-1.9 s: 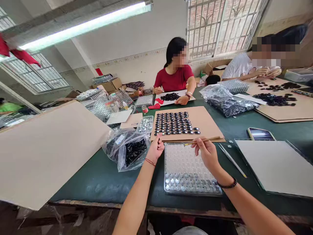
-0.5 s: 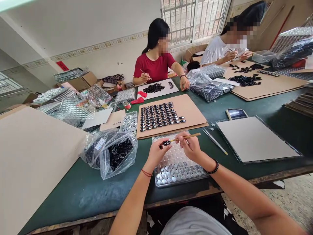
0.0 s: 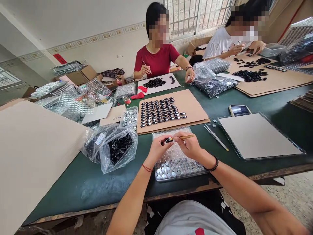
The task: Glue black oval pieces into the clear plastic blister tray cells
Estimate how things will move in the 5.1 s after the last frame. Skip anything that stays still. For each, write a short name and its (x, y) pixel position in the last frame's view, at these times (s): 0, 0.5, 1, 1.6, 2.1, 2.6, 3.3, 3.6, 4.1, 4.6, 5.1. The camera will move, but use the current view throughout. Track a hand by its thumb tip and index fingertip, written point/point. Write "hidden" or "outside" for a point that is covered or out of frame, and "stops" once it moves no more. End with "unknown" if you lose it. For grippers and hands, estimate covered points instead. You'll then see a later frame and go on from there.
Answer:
wooden applicator stick: (183, 137) (183, 139) (177, 145) (177, 128) (172, 134) (195, 109) (183, 108) (186, 104) (176, 141) (177, 140) (177, 138)
black oval piece: (169, 140) (169, 140) (167, 140) (168, 138) (168, 137) (186, 114) (181, 111) stops
left hand: (174, 142)/(173, 138) (174, 142)/(174, 138) (169, 139)/(173, 139) (168, 136)/(169, 134) (171, 139)/(173, 137) (164, 142)/(163, 133) (164, 136)/(165, 135) (164, 136)/(164, 135) (163, 135)/(164, 134) (165, 134)/(164, 139) (169, 140)/(169, 140)
right hand: (176, 139)/(174, 141) (175, 140)/(175, 143) (171, 145)/(170, 146) (172, 134)/(173, 136) (172, 140)/(170, 141) (188, 114)/(187, 113) (182, 110)/(182, 110) (184, 106)/(183, 109) (171, 143)/(174, 148) (173, 143)/(173, 148) (173, 140)/(172, 141)

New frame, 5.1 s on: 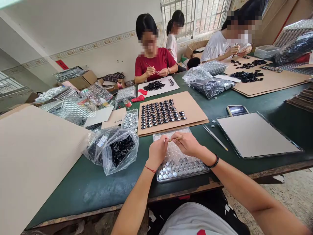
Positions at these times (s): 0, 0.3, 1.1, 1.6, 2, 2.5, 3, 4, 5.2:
wooden applicator stick: (177, 138) (175, 138) (179, 130) (180, 129) (176, 136) (177, 136) (182, 133) (183, 131) (181, 139)
left hand: (169, 141)/(169, 141) (164, 138)/(164, 142) (168, 136)/(167, 133) (167, 135)/(166, 133) (167, 136)/(168, 137) (169, 137)/(169, 137) (168, 137)/(167, 139) (172, 139)/(169, 135) (173, 143)/(173, 139)
right hand: (173, 140)/(171, 142) (173, 139)/(170, 141) (179, 127)/(174, 134) (177, 130)/(174, 129) (174, 140)/(168, 136) (174, 139)/(169, 136) (174, 134)/(173, 132) (182, 130)/(174, 133) (175, 140)/(173, 142)

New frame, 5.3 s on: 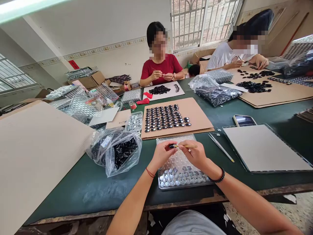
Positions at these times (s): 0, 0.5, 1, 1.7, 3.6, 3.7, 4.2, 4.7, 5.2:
wooden applicator stick: (187, 146) (184, 151) (190, 137) (193, 107) (215, 139) (206, 132) (196, 126) (193, 130) (191, 132)
black oval piece: (172, 146) (171, 145) (170, 143) (187, 113) stops
black oval piece: hidden hidden hidden hidden (124, 149) (127, 149) (160, 142) (164, 144) (165, 142)
left hand: (178, 149)/(178, 144) (175, 146)/(177, 143) (174, 142)/(175, 142) (146, 141)/(146, 139) (125, 142)/(124, 144) (128, 144)/(127, 142) (162, 133)/(165, 133) (167, 138)/(166, 138) (167, 138)/(166, 137)
right hand: (180, 147)/(179, 149) (177, 150)/(176, 151) (188, 131)/(184, 142) (189, 113)/(187, 114) (207, 138)/(210, 147) (198, 131)/(202, 140) (190, 123)/(188, 130) (187, 127)/(185, 135) (185, 129)/(183, 137)

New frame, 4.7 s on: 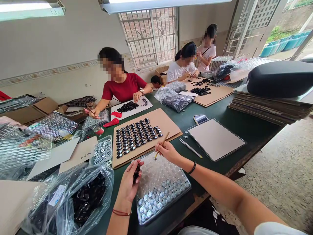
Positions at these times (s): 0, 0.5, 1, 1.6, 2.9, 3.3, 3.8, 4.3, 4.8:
wooden applicator stick: (162, 144) (161, 146) (161, 148) (163, 150) (156, 163) (160, 155) (164, 151) (162, 159) (161, 159)
black oval piece: (137, 170) (138, 166) (139, 167) (138, 171) (137, 171) (140, 169) (113, 162) (147, 166) (148, 166)
left hand: (138, 161)/(140, 161) (139, 162)/(140, 159) (138, 162)/(138, 167) (145, 165)/(145, 169) (141, 165)/(143, 170) (146, 165)/(148, 161) (113, 155)/(120, 155) (154, 166)/(153, 163) (154, 167)/(154, 162)
right hand: (155, 144)/(156, 151) (154, 146)/(155, 154) (151, 151)/(154, 154) (156, 151)/(153, 155) (150, 166)/(149, 168) (152, 159)/(153, 163) (157, 154)/(156, 157) (155, 162)/(153, 165) (154, 162)/(154, 165)

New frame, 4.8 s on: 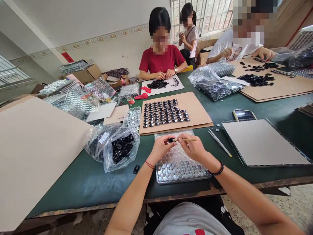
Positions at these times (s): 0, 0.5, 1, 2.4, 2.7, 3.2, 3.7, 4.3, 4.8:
wooden applicator stick: (187, 139) (184, 143) (185, 143) (188, 131) (180, 131) (185, 108) (181, 103) (175, 146) (179, 148)
black oval piece: (171, 140) (170, 140) (169, 140) (165, 136) (172, 140) (184, 113) (181, 109) hidden hidden
black oval piece: (136, 169) (136, 169) (136, 169) (136, 169) (136, 169) (136, 168) (136, 167) (143, 128) (156, 134)
left hand: (177, 143)/(177, 139) (176, 142)/(176, 138) (175, 142)/(175, 138) (168, 135)/(170, 134) (176, 140)/(176, 135) (151, 154)/(150, 150) (137, 168)/(136, 167) (151, 127)/(147, 130) (155, 132)/(158, 131)
right hand: (180, 139)/(178, 142) (179, 142)/(177, 144) (178, 142)/(176, 144) (186, 128)/(185, 139) (176, 138)/(175, 136) (183, 115)/(181, 115) (182, 104)/(183, 105) (169, 151)/(172, 158) (171, 151)/(172, 157)

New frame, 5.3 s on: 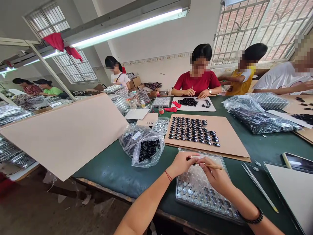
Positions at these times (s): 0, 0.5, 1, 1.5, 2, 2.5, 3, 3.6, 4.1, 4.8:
wooden applicator stick: (210, 166) (209, 164) (221, 159) (228, 156) (226, 155) (223, 155) (223, 156) (222, 156) (223, 161) (218, 165)
black oval piece: (192, 158) (193, 159) (189, 154) (171, 134) (195, 153) (196, 154) (196, 155) (197, 156) stops
left hand: (199, 158)/(201, 158) (196, 160)/(196, 162) (195, 154)/(196, 153) (174, 133)/(176, 136) (199, 156)/(197, 155) (200, 157)/(198, 157) (199, 157)/(198, 157) (201, 160)/(200, 157) (202, 162)/(202, 157) (203, 162)/(202, 158)
right hand: (202, 165)/(198, 164) (202, 164)/(199, 164) (211, 158)/(207, 158) (220, 154)/(215, 153) (221, 153)/(214, 154) (219, 152)/(213, 155) (218, 154)/(212, 156) (216, 154)/(211, 157) (214, 158)/(209, 160) (208, 163)/(205, 163)

